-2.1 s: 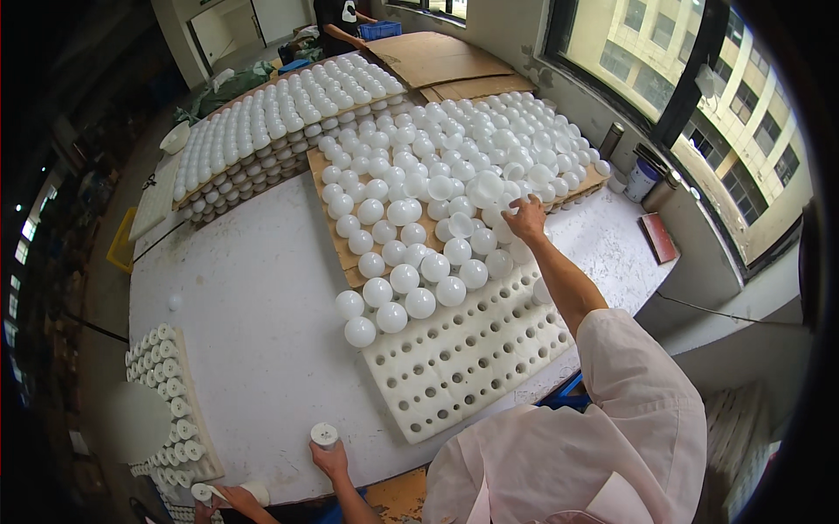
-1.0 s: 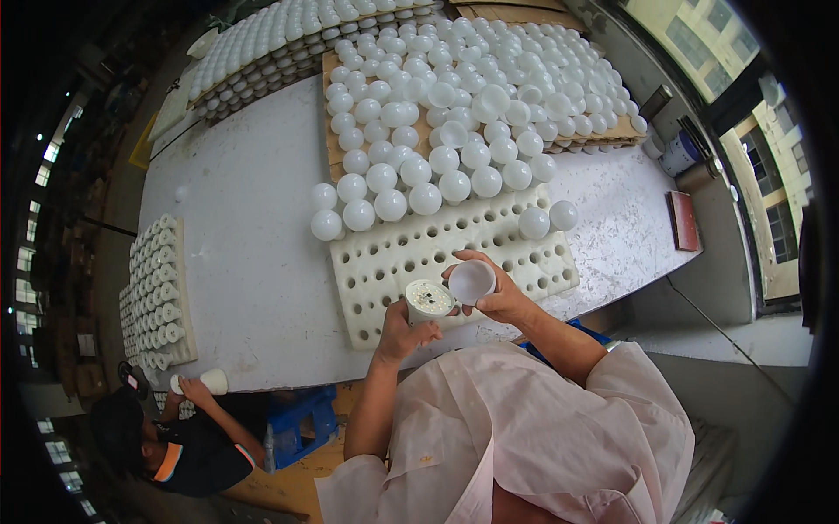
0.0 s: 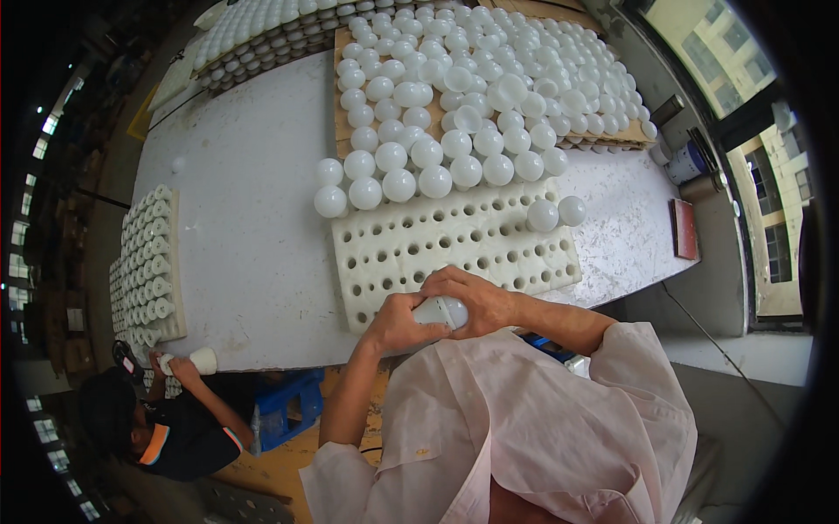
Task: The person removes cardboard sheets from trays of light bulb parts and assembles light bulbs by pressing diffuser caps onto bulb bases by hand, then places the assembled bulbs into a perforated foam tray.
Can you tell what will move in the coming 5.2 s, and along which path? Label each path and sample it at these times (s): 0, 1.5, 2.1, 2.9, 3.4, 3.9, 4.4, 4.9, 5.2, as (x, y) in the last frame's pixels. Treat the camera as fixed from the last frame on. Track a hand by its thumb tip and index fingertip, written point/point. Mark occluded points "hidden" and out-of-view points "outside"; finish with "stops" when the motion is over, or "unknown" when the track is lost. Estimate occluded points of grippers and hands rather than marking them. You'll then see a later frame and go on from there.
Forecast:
white dome diffuser cap: (454, 313) (336, 259) stops
white LED bulb base: hidden (293, 287) (287, 310) (335, 304) (376, 291) (409, 293) (404, 304) (409, 314) (406, 318)
white dome diffuser cap: hidden hidden hidden hidden (477, 158) (447, 273) (430, 293) (430, 311) (428, 315)
left hand: (445, 333)/(435, 313) (289, 297)/(277, 273) (302, 314)/(286, 307) (356, 308)/(342, 298) (386, 309)/(381, 284) (417, 315)/(418, 293) (421, 322)/(414, 304) (425, 335)/(417, 316) (427, 331)/(417, 322)
right hand: (446, 332)/(423, 294) (403, 185)/(397, 162) (499, 88)/(523, 80) (532, 65)/(551, 66) (492, 159)/(469, 137) (445, 313)/(425, 252) (435, 327)/(410, 274) (432, 334)/(408, 287) (432, 335)/(408, 292)

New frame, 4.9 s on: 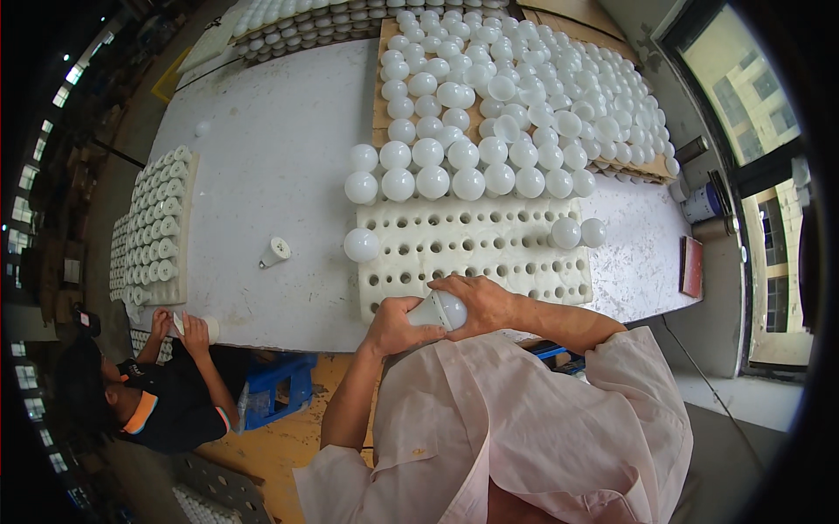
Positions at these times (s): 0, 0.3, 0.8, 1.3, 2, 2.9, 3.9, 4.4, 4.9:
white LED bulb base: (427, 310) (424, 314) (425, 313) (428, 323) (409, 267) hidden hidden hidden hidden
white dome diffuser cap: (451, 310) (448, 314) (445, 317) (450, 327) (426, 255) (408, 238) stops
white LED bulb base: (275, 252) (275, 252) (275, 252) (275, 252) (275, 252) (227, 246) (417, 226) (546, 273) (504, 296)
white dome diffuser cap: hidden hidden hidden hidden hidden (511, 131) (497, 253) (498, 280) (476, 297)
left hand: (441, 333)/(434, 314) (444, 329)/(434, 319) (442, 321)/(429, 322) (446, 333)/(432, 324) (371, 296)/(375, 294) (240, 257)/(230, 267) (386, 284)/(382, 254) (454, 326)/(453, 296) (446, 337)/(442, 308)
right hand: (447, 334)/(432, 283) (447, 334)/(430, 289) (440, 331)/(425, 290) (442, 336)/(430, 321) (422, 275)/(426, 235) (503, 141)/(515, 122) (511, 236)/(492, 237) (508, 309)/(479, 255) (472, 332)/(460, 279)

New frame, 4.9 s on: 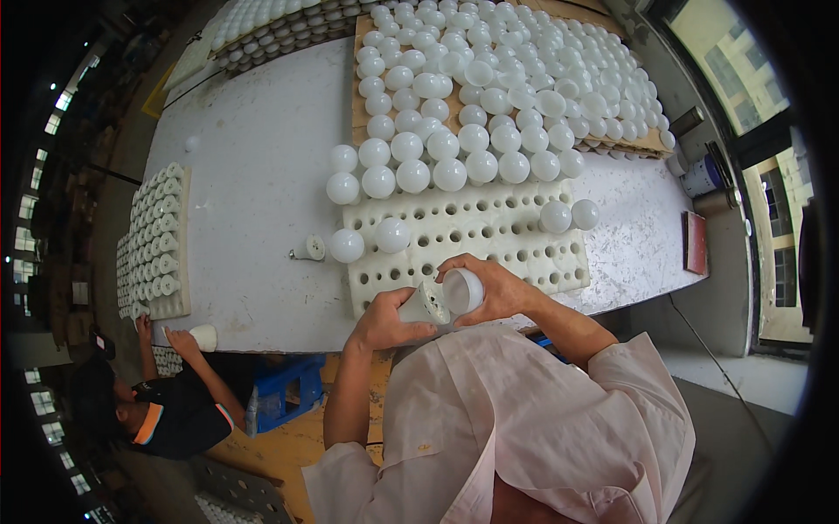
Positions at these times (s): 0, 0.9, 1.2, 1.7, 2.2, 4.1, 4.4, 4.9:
white LED bulb base: (426, 304) (422, 324) (407, 319) hidden hidden hidden hidden hidden
white dome diffuser cap: (461, 291) (450, 322) (438, 313) (370, 277) (350, 280) stops
white LED bulb base: (309, 249) (309, 249) (309, 249) (309, 249) (313, 238) (408, 296) (406, 302) (408, 310)
white dome diffuser cap: hidden hidden hidden hidden hidden (441, 281) (433, 294) (433, 307)
left hand: (433, 333)/(429, 303) (440, 342)/(430, 313) (435, 330)/(424, 317) (324, 285)/(316, 278) (318, 258)/(307, 235) (425, 323)/(416, 289) (425, 327)/(417, 301) (429, 329)/(421, 310)
right hand: (460, 326)/(444, 273) (436, 339)/(421, 310) (432, 330)/(418, 307) (382, 295)/(354, 270) (402, 182)/(399, 155) (444, 321)/(419, 266) (437, 330)/(410, 274) (426, 329)/(402, 286)

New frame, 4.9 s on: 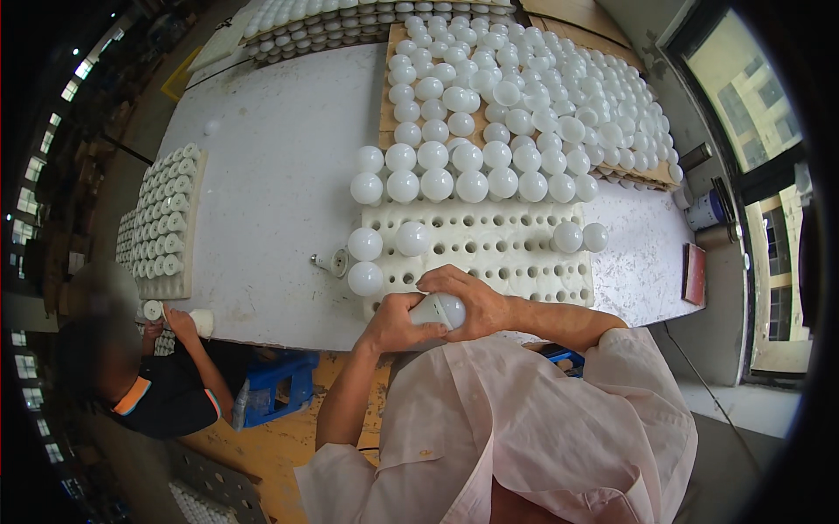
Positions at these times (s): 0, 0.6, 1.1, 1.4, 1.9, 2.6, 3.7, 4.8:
white LED bulb base: (427, 310) (406, 297) hidden hidden hidden hidden hidden hidden
white dome diffuser cap: (450, 310) (431, 286) (374, 315) (363, 312) stops
white LED bulb base: (332, 262) (332, 262) (332, 262) (333, 248) (320, 256) (319, 268) (428, 302) (436, 324)
white dome diffuser cap: hidden hidden hidden hidden (460, 126) (487, 192) (461, 291) (461, 327)
left hand: (442, 333)/(434, 315) (414, 306)/(412, 300) (330, 273)/(319, 254) (334, 264)/(331, 241) (332, 274)/(318, 259) (333, 296)/(331, 266) (432, 333)/(431, 303) (451, 341)/(448, 316)
right hand: (439, 333)/(421, 287) (429, 317)/(416, 282) (394, 328)/(366, 321) (407, 278)/(389, 258) (450, 149)/(471, 142) (514, 187)/(476, 176) (460, 324)/(441, 275) (446, 344)/(435, 309)

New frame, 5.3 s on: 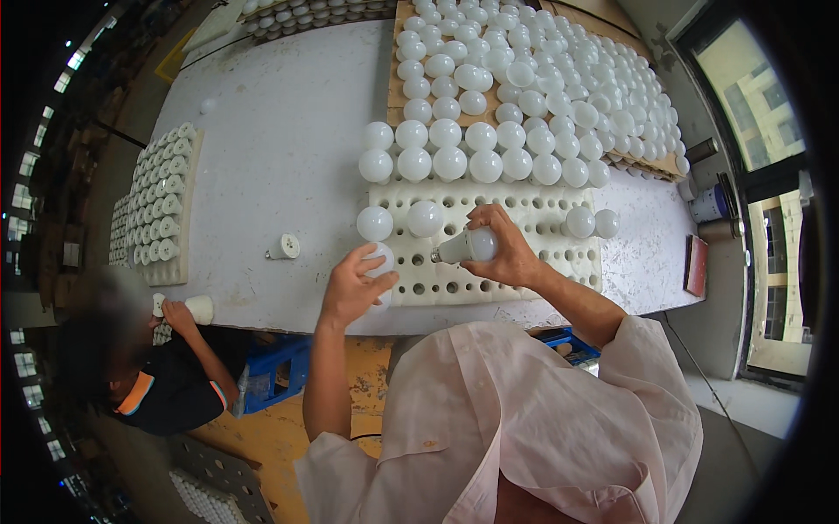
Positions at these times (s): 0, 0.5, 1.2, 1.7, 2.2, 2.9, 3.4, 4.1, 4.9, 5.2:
white dome diffuser cap: (481, 244) (418, 262) stops
white LED bulb base: (285, 248) (287, 253) (266, 266) (323, 267) (476, 242) (459, 264) (461, 292) (472, 310) hidden hidden
white dome diffuser cap: hidden hidden hidden (557, 117) (521, 229) (504, 243) (480, 292) (494, 310) (463, 219) (454, 221)
left hand: (393, 274)/(378, 253) (291, 267)/(277, 245) (278, 270)/(265, 262) (333, 288)/(318, 257) (470, 274)/(475, 249) (459, 288)/(460, 270) (466, 318)/(455, 299) (482, 332)/(469, 307) (326, 232)/(311, 218) (322, 219)/(297, 201)
right hand: (467, 270)/(470, 231) (426, 289)/(410, 259) (499, 165)/(504, 132) (549, 135)/(557, 127) (521, 261)/(516, 201) (516, 273)/(494, 211) (476, 322)/(457, 266) (482, 327)/(475, 306) (463, 242)/(460, 208) (484, 199)/(487, 173)

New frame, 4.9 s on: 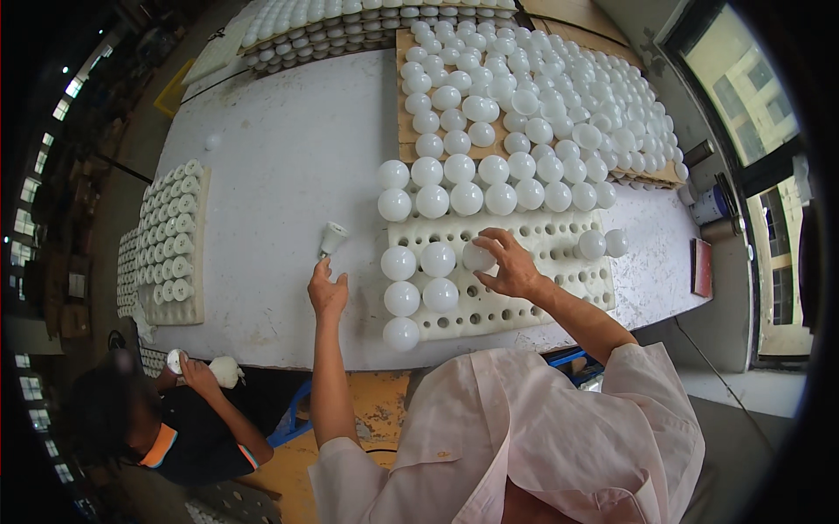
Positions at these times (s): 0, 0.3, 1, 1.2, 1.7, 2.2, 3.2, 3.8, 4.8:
white LED bulb base: (332, 238) (321, 232) (319, 232) (361, 226) (531, 302) (534, 347) (508, 348) (520, 361) hidden
white dome diffuser cap: hidden hidden (470, 109) (504, 115) (522, 267) (510, 310) (493, 330) (505, 346) (440, 335)
left hand: (344, 274)/(327, 260) (336, 260)/(310, 243) (330, 279)/(317, 274) (350, 293)/(336, 276) (485, 332)/(480, 303) (489, 353)/(478, 323) (498, 348)/(471, 333) (504, 355)/(480, 344) (325, 271)/(305, 255)
right hand: (479, 276)/(475, 244) (497, 234)/(499, 209) (480, 126)/(457, 104) (511, 115)/(499, 106) (532, 305)/(499, 242) (512, 346)/(488, 292) (501, 356)/(475, 310) (497, 356)/(486, 340) (460, 354)/(425, 346)

